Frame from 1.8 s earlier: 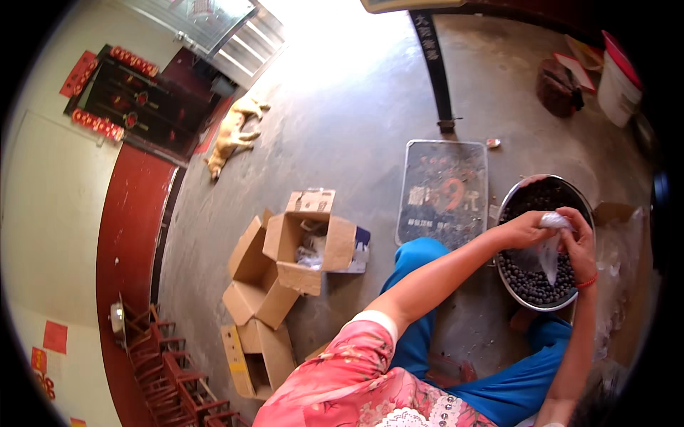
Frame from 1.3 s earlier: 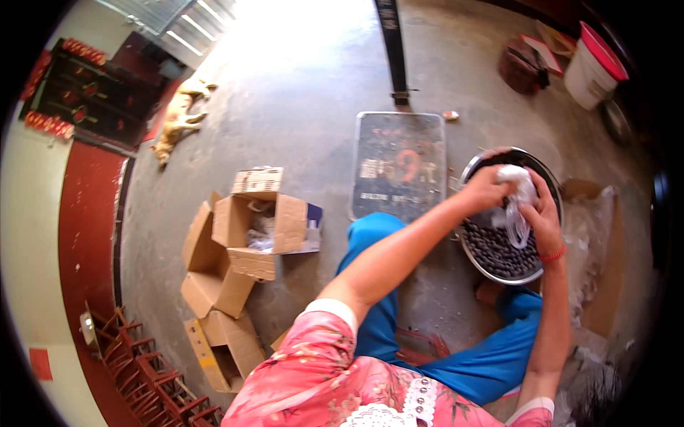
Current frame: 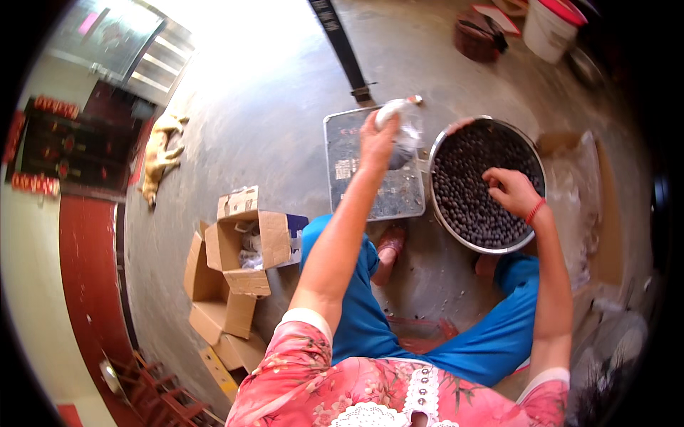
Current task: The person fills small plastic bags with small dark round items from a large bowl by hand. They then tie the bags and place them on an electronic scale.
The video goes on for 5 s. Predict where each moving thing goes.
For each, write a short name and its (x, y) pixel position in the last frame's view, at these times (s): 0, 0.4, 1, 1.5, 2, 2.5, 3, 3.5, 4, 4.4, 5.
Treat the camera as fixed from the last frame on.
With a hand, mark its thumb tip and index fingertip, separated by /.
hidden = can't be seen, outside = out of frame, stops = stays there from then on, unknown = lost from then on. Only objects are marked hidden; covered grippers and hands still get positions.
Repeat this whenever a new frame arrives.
clear plastic bag of dark round items: (400, 130) (366, 174) (365, 182) (364, 170) (364, 170) (364, 170) (364, 174) (368, 178) (379, 158) (430, 162) (415, 161)
left hand: (397, 115)/(394, 111) (363, 159)/(361, 157) (351, 182)/(351, 169) (337, 167)/(325, 146) (329, 187)/(328, 177) (337, 192)/(336, 179) (354, 194)/(358, 180) (359, 183)/(359, 173) (371, 156)/(374, 146) (419, 187)/(418, 152) (421, 233)/(422, 215)
right hand: (494, 190)/(489, 180) (482, 199)/(476, 190) (483, 199)/(477, 190) (483, 200)/(477, 191) (482, 200)/(477, 190) (481, 201)/(476, 192) (482, 200)/(477, 193) (477, 197)/(471, 192) (438, 217)/(433, 201) (401, 203)/(401, 187) (416, 198)/(412, 188)

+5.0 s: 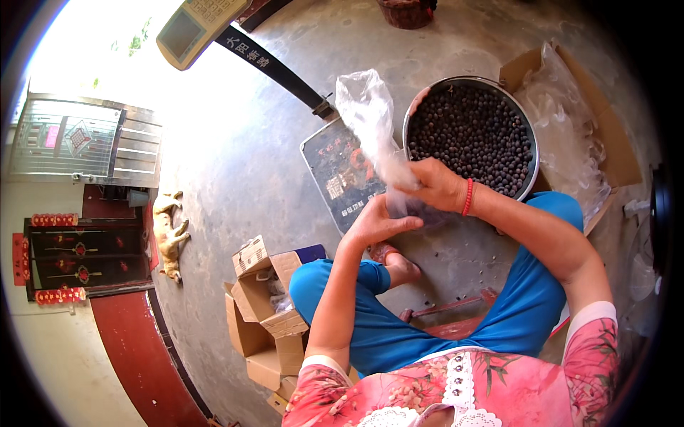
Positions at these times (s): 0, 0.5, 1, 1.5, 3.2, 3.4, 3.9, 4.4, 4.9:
clear plastic bag of dark round items: (387, 155) (348, 186) (400, 150) (398, 150) (448, 136) (449, 151) (451, 158) stops
left hand: (418, 223)/(415, 204) (423, 220)/(421, 202) (406, 189)/(417, 198) (403, 190)/(404, 193) (382, 96)/(395, 92) (422, 116)/(417, 91) (445, 120)/(452, 141) (431, 114)/(438, 128) (444, 132)/(442, 121)
right hand: (397, 193)/(392, 183) (399, 204)/(386, 191) (421, 135)/(413, 124) (409, 158)/(396, 117) (487, 98)/(480, 92) (489, 113)/(480, 109) (457, 123)/(439, 111) (458, 113)/(452, 108) (454, 135)/(432, 103)

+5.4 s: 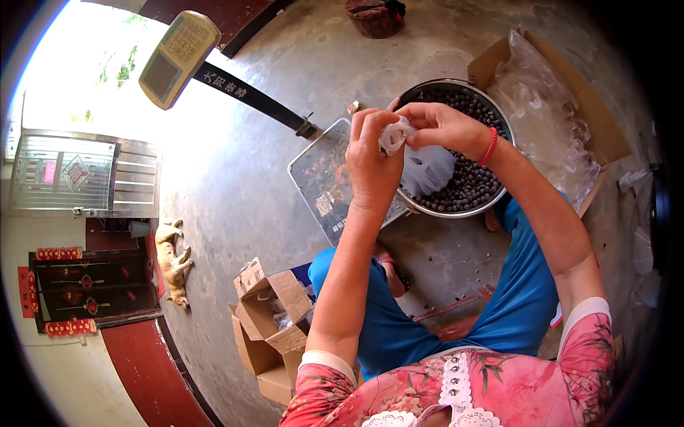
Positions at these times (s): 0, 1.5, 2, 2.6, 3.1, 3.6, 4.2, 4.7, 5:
clear plastic bag of dark round items: (422, 163) (428, 152) (420, 157) (420, 131) (264, 215) (268, 304) (280, 288) (272, 307) (272, 303)
left hand: (399, 132)/(393, 120) (418, 145)/(394, 103) (453, 173)/(439, 140) (415, 136)/(419, 127) (258, 223)/(265, 216) (260, 301)/(254, 299) (276, 285)/(273, 277) (300, 297)/(299, 295) (290, 287)/(285, 287)
right hand: (408, 138)/(395, 128) (417, 119)/(415, 124) (412, 140)/(415, 146) (459, 71)/(451, 69) (428, 117)/(417, 112) (427, 149)/(417, 143) (440, 166)/(431, 160) (451, 194)/(444, 187) (447, 207)/(441, 202)

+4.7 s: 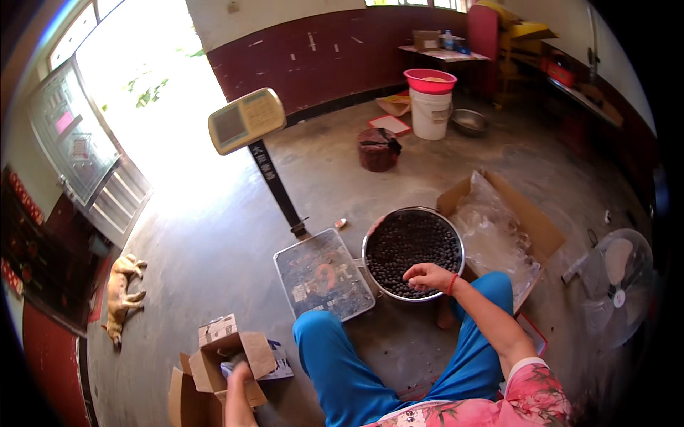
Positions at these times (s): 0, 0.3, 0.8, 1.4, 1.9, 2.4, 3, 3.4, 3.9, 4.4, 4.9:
left hand: (258, 369)/(256, 367) (251, 356)/(246, 355) (257, 363)/(259, 359) (250, 356)/(249, 350) (254, 363)/(253, 360) (242, 309)/(242, 302) (321, 303)/(321, 299) (316, 304)/(315, 302) (331, 302)/(330, 299) (379, 282)/(381, 276) (395, 263)/(397, 260)
right hand: (415, 283)/(410, 280) (411, 295)/(406, 293) (412, 302)/(406, 297) (408, 307)/(401, 304) (402, 310)/(394, 309) (395, 313)/(388, 311) (400, 318)/(395, 316) (386, 299)/(383, 296) (432, 276)/(429, 272) (474, 261)/(471, 259) (474, 223)/(474, 221)

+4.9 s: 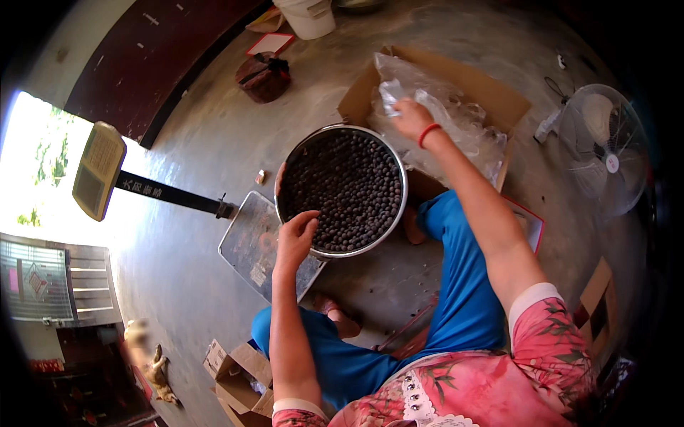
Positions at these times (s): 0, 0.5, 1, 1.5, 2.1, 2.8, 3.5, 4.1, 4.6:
clear plastic bag: (391, 98) (300, 184) (283, 229) (285, 205) (300, 197) (292, 200) (321, 201) (311, 203) (299, 188)
left hand: (312, 221)/(314, 215) (290, 214)/(293, 203) (245, 223)/(267, 218) (244, 224)/(245, 215) (265, 218)/(266, 207) (259, 216)/(271, 208) (304, 231)/(294, 207) (270, 235)/(270, 227) (256, 217)/(265, 215)
right hand: (393, 121)/(392, 117) (323, 239)/(321, 238) (282, 222)/(285, 219) (289, 186)/(279, 167) (280, 231)/(260, 213) (274, 216)/(272, 207) (298, 232)/(295, 224) (305, 259)/(303, 249) (320, 185)/(316, 179)

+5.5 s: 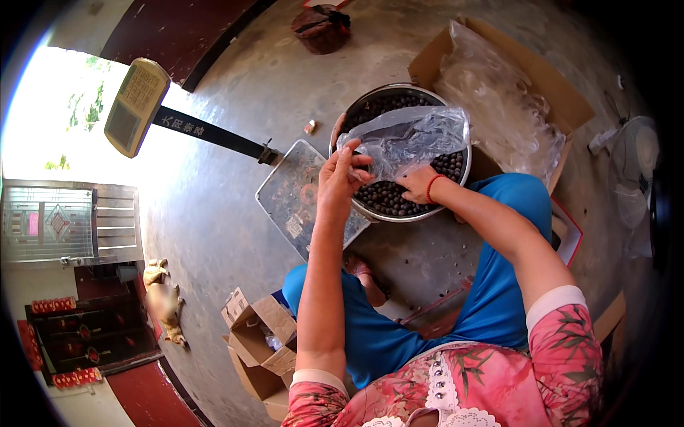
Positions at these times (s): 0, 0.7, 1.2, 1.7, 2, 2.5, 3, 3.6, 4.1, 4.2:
clear plastic bag: (404, 139) (391, 137) (373, 113) (393, 122) (395, 147) (401, 142) (399, 134) (397, 132) (391, 139) (391, 139)
left hand: (344, 151)/(358, 145) (347, 145)/(338, 128) (359, 155)/(346, 138) (371, 158)/(356, 136) (367, 160)/(352, 141) (368, 161)/(357, 141) (369, 160)/(369, 148) stops
right hand: (406, 197)/(399, 182) (397, 197)/(397, 193) (369, 162)/(368, 169) (378, 120)/(378, 122) (381, 140)/(379, 146) (418, 188)/(406, 177) (409, 191)/(407, 184) (387, 202)/(387, 206) (388, 131)/(387, 126) (389, 132)/(388, 125)

